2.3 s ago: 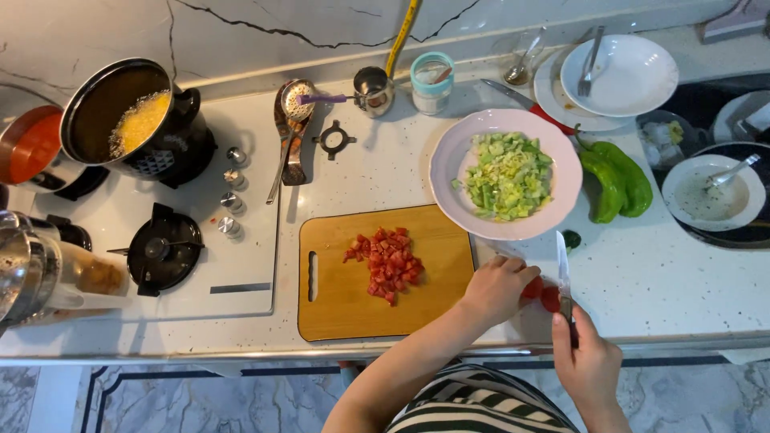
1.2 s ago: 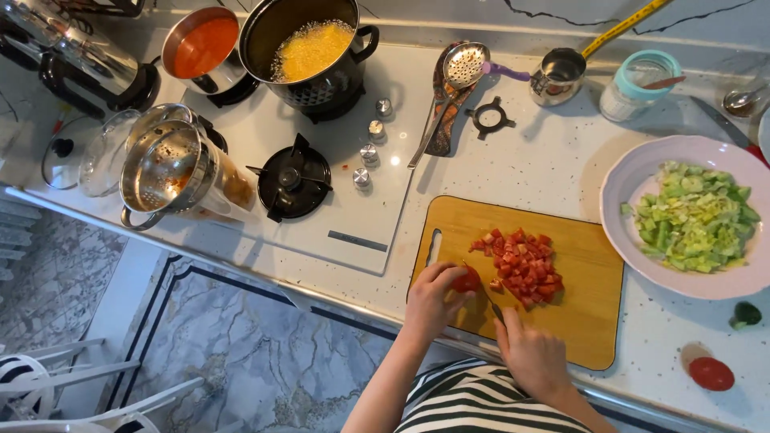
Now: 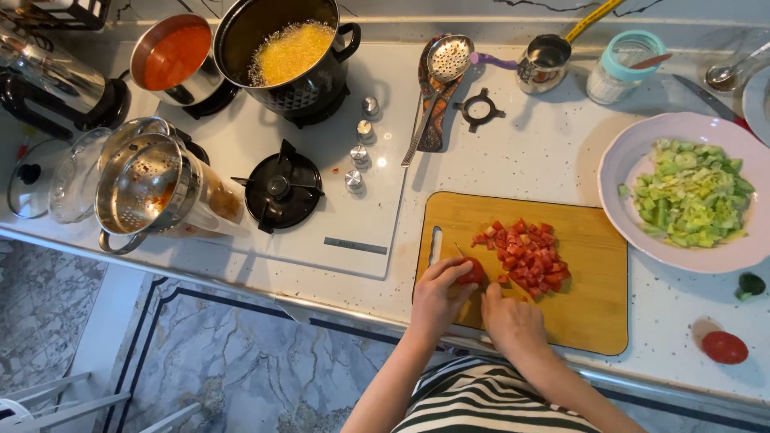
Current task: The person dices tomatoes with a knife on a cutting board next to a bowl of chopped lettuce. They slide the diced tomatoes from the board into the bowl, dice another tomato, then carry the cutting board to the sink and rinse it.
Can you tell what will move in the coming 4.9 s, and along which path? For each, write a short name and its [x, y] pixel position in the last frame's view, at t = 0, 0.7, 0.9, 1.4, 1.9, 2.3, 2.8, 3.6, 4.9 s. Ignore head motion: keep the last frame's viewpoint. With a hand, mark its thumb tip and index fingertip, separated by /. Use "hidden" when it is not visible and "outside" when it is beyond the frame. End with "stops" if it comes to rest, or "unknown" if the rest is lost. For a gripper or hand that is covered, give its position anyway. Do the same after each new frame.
small kitchen knife: [481, 279] [498, 305] [500, 312] [502, 313] [494, 302] [494, 302] [483, 292] [492, 304] [481, 288]
left hand: [473, 288]/[468, 266] [469, 288]/[462, 269] [470, 286]/[460, 267] [469, 287]/[459, 271] [461, 281]/[451, 265] [472, 288]/[464, 268] stops
right hand: [484, 303]/[498, 306] [507, 332]/[521, 344] [508, 338]/[524, 345] [513, 341]/[528, 349] [505, 328]/[521, 333] [498, 324]/[514, 328] [489, 315]/[504, 320] [500, 324]/[515, 329] [487, 309]/[501, 317]

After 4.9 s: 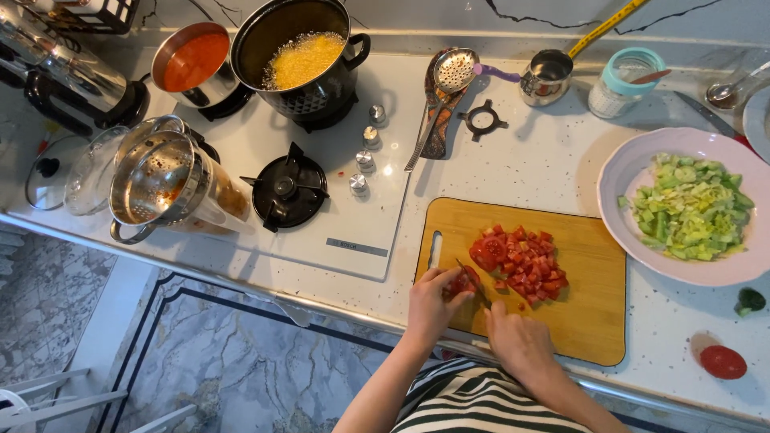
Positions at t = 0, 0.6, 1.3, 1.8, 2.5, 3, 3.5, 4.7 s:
small kitchen knife: [480, 293] [488, 312] [476, 304] [488, 315] [511, 312] [510, 309] [491, 294] [501, 310]
tomato half: [462, 281] [447, 276] [456, 284] [462, 278] [460, 285] [474, 284] [473, 285] [474, 278]
left hand: [471, 294]/[458, 269] [457, 281]/[445, 264] [462, 297]/[454, 275] [463, 294]/[452, 275] [468, 308]/[449, 269] [468, 300]/[472, 265] [482, 296]/[470, 267] [476, 288]/[469, 267]
right hand: [485, 314]/[498, 323] [497, 339]/[513, 352] [480, 327]/[495, 336] [496, 339]/[511, 352] [520, 338]/[537, 347] [519, 336]/[529, 313] [500, 326]/[496, 294] [510, 336]/[509, 307]

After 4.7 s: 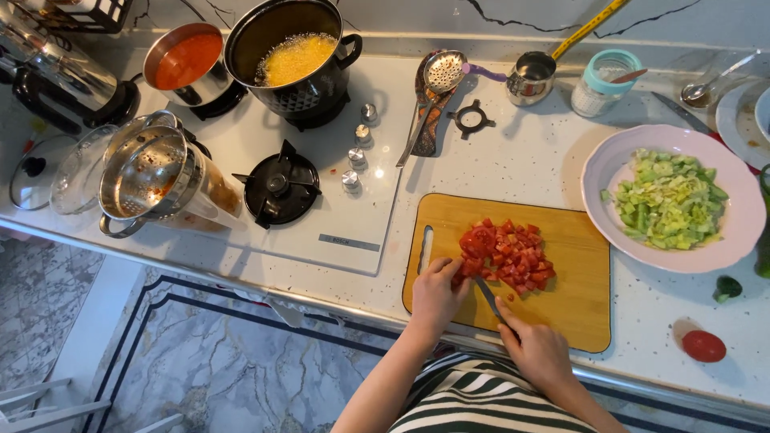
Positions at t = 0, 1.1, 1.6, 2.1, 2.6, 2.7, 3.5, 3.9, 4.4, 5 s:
small kitchen knife: [492, 302] [469, 274] [491, 305] [463, 283] [466, 295] [469, 297] [473, 292] [488, 284] [469, 285] [471, 285]
tomato half: [466, 271] [461, 275] [458, 276] [453, 276] [451, 265] [455, 267] [473, 242] [457, 277] stops
left hand: [467, 281]/[460, 260] [466, 280]/[458, 263] [462, 283]/[456, 265] [453, 284]/[450, 269] [449, 274]/[446, 270] [451, 276]/[447, 269] [482, 251]/[458, 235] [464, 293]/[454, 265] [462, 286]/[447, 264] [457, 287]/[448, 264]
right hand: [501, 327]/[500, 300] [482, 306]/[475, 279] [497, 325]/[492, 294] [474, 322]/[469, 288] [476, 329]/[475, 295] [478, 330]/[477, 295] [477, 313]/[485, 296] [499, 309]/[502, 290] [483, 325]/[474, 291] [485, 324]/[478, 290]

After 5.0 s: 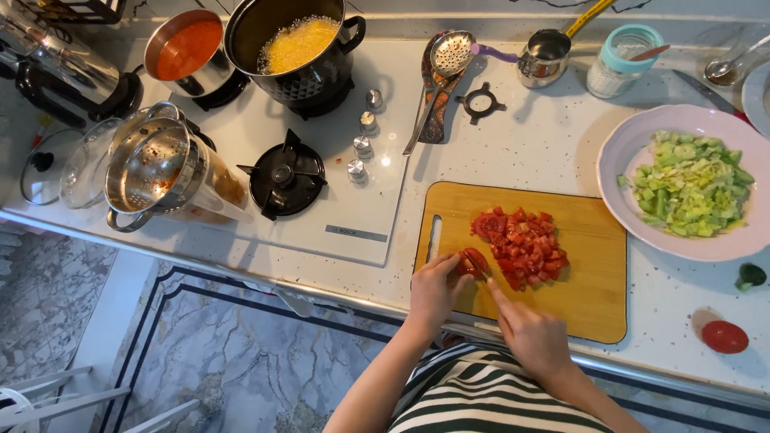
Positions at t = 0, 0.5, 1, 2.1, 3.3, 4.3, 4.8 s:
small kitchen knife: [484, 275] [481, 278] [512, 291] [496, 285] [468, 254] [482, 279] [497, 272]
tomato half: [470, 263] [473, 262] [470, 262] [475, 259] [471, 252] [493, 224] [464, 257]
left hand: [469, 278]/[460, 254] [469, 274]/[460, 257] [465, 277]/[478, 248] [479, 270]/[468, 249] [465, 263]/[458, 243] [487, 227]/[496, 215] [455, 274]/[472, 232]
right hand: [499, 315]/[491, 280] [493, 314]/[486, 280] [521, 320]/[521, 282] [503, 318]/[504, 289] [478, 290]/[474, 260] [484, 302]/[488, 270] [504, 311]/[504, 275]

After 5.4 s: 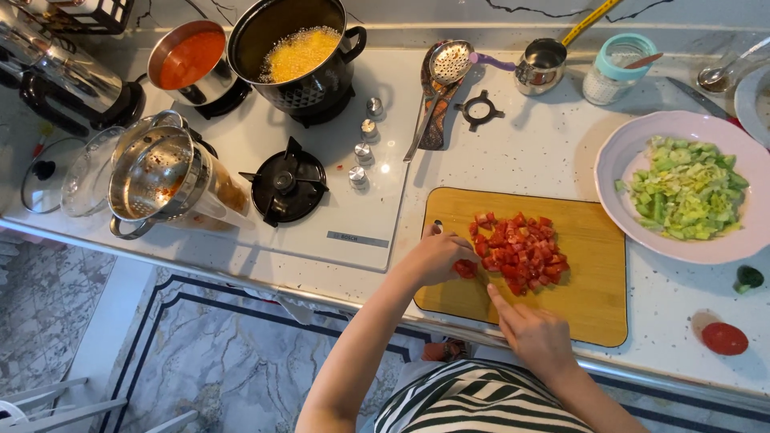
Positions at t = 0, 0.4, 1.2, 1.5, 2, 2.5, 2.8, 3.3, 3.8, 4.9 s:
small kitchen knife: [486, 281] [489, 285] [495, 285] [475, 271] [482, 284] [486, 286] [476, 285] [462, 265] [462, 265] [607, 276]
left hand: [454, 281]/[475, 264] [457, 283]/[475, 264] [467, 284]/[462, 254] [472, 279]/[466, 265] [468, 277]/[462, 259] [463, 280]/[457, 259] [460, 277]/[454, 264] [460, 274]/[453, 266] [459, 273]/[452, 263] [424, 246]/[422, 250]
right hand: [500, 317]/[489, 284] [508, 326]/[494, 289] [504, 324]/[503, 291] [485, 310]/[482, 281] [494, 322]/[491, 287] [498, 328]/[494, 295] [488, 329]/[483, 292] [473, 303]/[470, 275] [474, 299]/[470, 271] [607, 302]/[623, 300]

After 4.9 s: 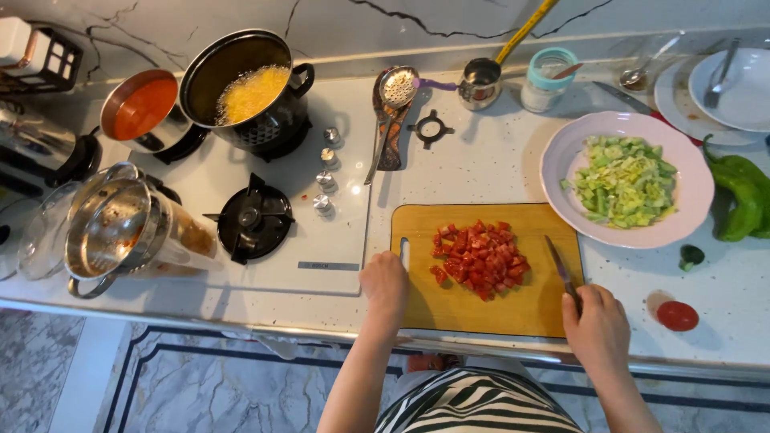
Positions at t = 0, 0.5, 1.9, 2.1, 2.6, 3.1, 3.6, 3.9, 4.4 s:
small kitchen knife: [564, 272] [566, 271] [639, 215] [541, 218] [582, 195] [649, 189] [645, 184] [674, 199] [618, 204]
wooden cutting board: [487, 268] [469, 280] [535, 216] [562, 220] [546, 232] [497, 225] [454, 271] [462, 286] [482, 282]
pile of diced tomatoes: [481, 257] [468, 266] [631, 169] [623, 172] [634, 188] [625, 184] [628, 193] [623, 190] [607, 188]
left hand: [393, 263]/[392, 267] [383, 272]/[383, 264] [458, 225]/[458, 226] [467, 229]/[465, 227] [461, 239]/[459, 238] [410, 246]/[411, 244] [360, 281]/[361, 283] [371, 290]/[373, 288] [395, 276]/[398, 281]
right hand: [567, 297]/[581, 293] [566, 302]/[570, 305] [639, 234]/[654, 233] [556, 248]/[567, 243] [582, 216]/[593, 223] [649, 212]/[662, 217] [662, 203]/[675, 200] [678, 214]/[693, 219] [628, 217]/[643, 225]

